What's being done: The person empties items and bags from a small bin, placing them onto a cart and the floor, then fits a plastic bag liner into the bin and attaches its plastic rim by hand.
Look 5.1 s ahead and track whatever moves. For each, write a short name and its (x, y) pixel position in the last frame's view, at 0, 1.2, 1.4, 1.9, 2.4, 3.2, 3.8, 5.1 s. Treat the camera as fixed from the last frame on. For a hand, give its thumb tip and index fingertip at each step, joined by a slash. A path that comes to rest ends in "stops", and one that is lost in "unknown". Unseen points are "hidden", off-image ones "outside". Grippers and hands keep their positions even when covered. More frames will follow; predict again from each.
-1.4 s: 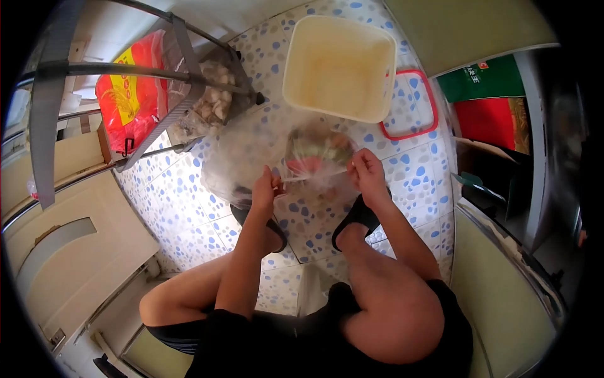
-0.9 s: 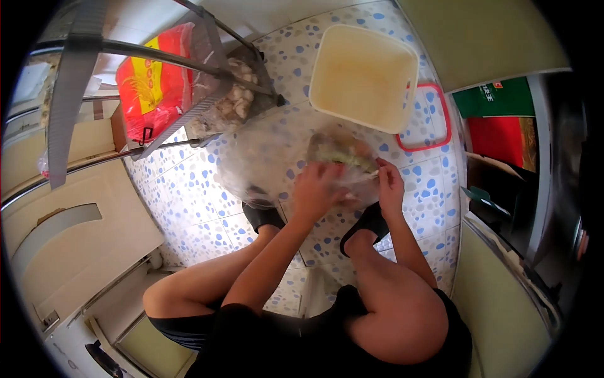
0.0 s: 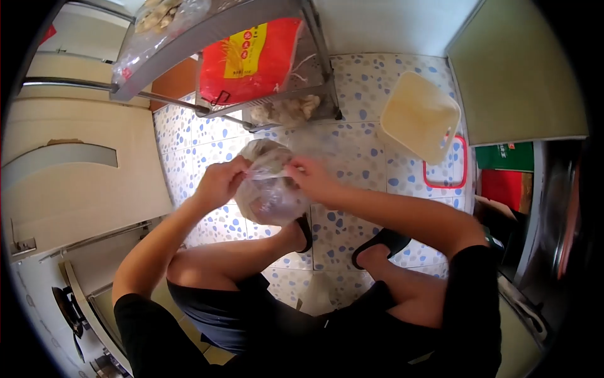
clear plastic bag of food scraps: (271, 184) (251, 163) stops
translucent plastic bag liner: (326, 156) (340, 172) (377, 151) (395, 95) (404, 113) (401, 160) (389, 172) (408, 174)
cream plastic bin: (420, 117) (420, 117) (420, 117) (428, 118) (426, 119) (415, 164) stops
left hand: (244, 176)/(247, 170) (306, 171)/(315, 128) (363, 124)/(360, 99) (390, 65)/(387, 55) (402, 101)/(394, 90) (391, 163)/(390, 157) (370, 149)/(369, 150) (388, 156)/(384, 158)
right hand: (285, 169)/(283, 173) (383, 154)/(369, 148) (423, 136)/(412, 122) (445, 149)/(450, 134) (443, 148)/(454, 131) (428, 187)/(423, 181) (377, 171)/(374, 173) (402, 186)/(403, 180)

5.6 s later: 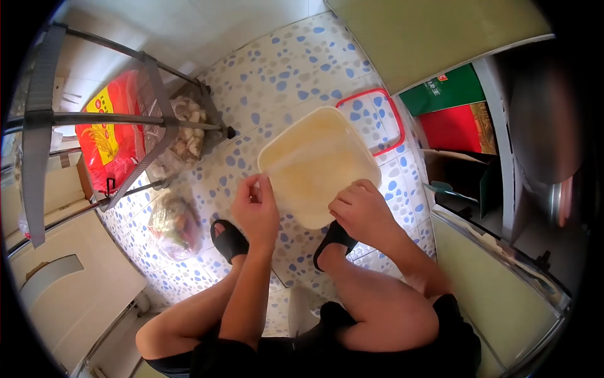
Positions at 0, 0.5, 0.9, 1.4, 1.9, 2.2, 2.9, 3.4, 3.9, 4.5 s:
translucent plastic bag liner: (316, 175) (320, 182) (319, 180) (320, 159) (321, 159) (320, 157) (307, 138) (311, 155) (314, 167) (306, 174)
cream plastic bin: (319, 165) (319, 165) (319, 166) (321, 144) (319, 144) (318, 143) (305, 121) (313, 143) (316, 152) (308, 163)
left hand: (265, 177)/(264, 180) (265, 206)/(264, 204) (265, 188)/(264, 185) (265, 173)/(276, 177) (292, 193)/(290, 199) (291, 201)/(287, 201) (301, 165)/(271, 157) (292, 182)/(283, 159) (294, 199)/(285, 175) (267, 185)/(244, 163)
right hand: (342, 214)/(344, 213) (348, 226)/(347, 224) (370, 187)/(384, 171) (371, 168)/(380, 147) (378, 165)/(383, 151) (378, 165)/(378, 147) (359, 155)/(360, 131) (361, 154)/(370, 126) (360, 149)/(369, 126) (346, 156)/(354, 123)

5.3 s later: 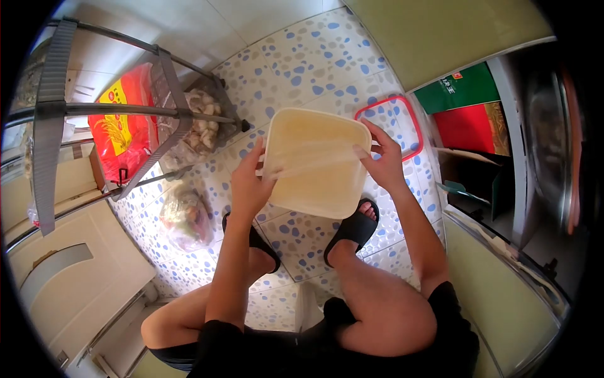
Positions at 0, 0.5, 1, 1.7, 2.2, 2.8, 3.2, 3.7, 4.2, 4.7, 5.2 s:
translucent plastic bag liner: (316, 170) (319, 161) (323, 166) (326, 156) (325, 154) (322, 157) (320, 154) (325, 155) (318, 158) (318, 152) (319, 149)
cream plastic bin: (316, 162) (319, 154) (322, 158) (323, 144) (322, 143) (320, 149) (317, 145) (322, 146) (316, 145) (316, 140) (317, 138)
left hand: (280, 165)/(264, 139) (285, 139)/(274, 115) (290, 150)/(273, 122) (295, 144)/(272, 118) (303, 141)/(293, 106) (295, 127)/(292, 122) (294, 128)/(289, 122) (298, 137)/(292, 120) (275, 188)/(278, 186) (274, 181)/(280, 186) (277, 166)/(258, 143)
right hand: (355, 149)/(362, 120) (353, 137)/(356, 106) (365, 174)/(377, 151) (381, 145)/(374, 144) (377, 172)/(370, 166) (364, 186)/(359, 183) (371, 169)/(364, 166) (380, 156)/(375, 150) (362, 182)/(368, 170) (365, 171)/(363, 161) (372, 145)/(372, 131)

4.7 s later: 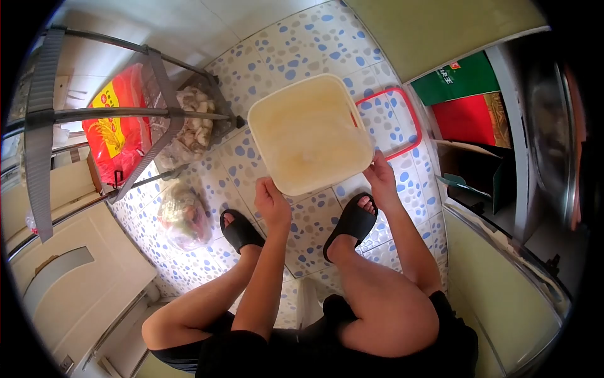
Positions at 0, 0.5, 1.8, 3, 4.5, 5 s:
translucent plastic bag liner: (313, 146) (315, 143) (309, 126) (317, 114) (320, 106) (320, 106)
cream plastic bin: (311, 134) (311, 132) (304, 115) (312, 102) stops
red plastic bin rim: (389, 123) (389, 123) (389, 123) (389, 123) (315, 119) (315, 108)
left hand: (269, 177)/(275, 182) (271, 162)/(251, 140) (262, 108)/(247, 93) (246, 107)/(254, 93) (268, 133)/(266, 115) (266, 111)/(257, 95)
right hand: (362, 165)/(360, 155) (368, 138)/(368, 123) (350, 99)/(352, 92) (378, 122)/(361, 101) (380, 120)/(382, 99) (372, 106)/(374, 95)

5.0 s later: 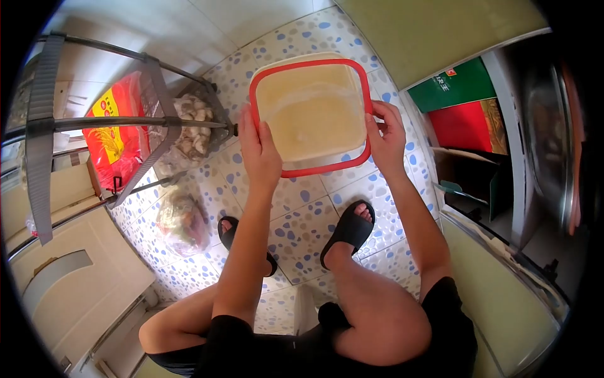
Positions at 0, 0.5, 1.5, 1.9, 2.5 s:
cream plastic bin: (309, 108) (309, 108) (305, 107) (305, 106) (316, 119)
red plastic bin rim: (311, 117) (307, 111) (306, 105) (307, 106) (316, 119)
left hand: (262, 121)/(252, 104) (255, 111)/(253, 98) (257, 107)/(259, 99) (265, 103)/(249, 90) (301, 105)/(298, 95)
right hand: (367, 115)/(369, 104) (364, 104)/(365, 91) (355, 98)/(354, 86) (355, 94)/(353, 84) (362, 111)/(362, 99)

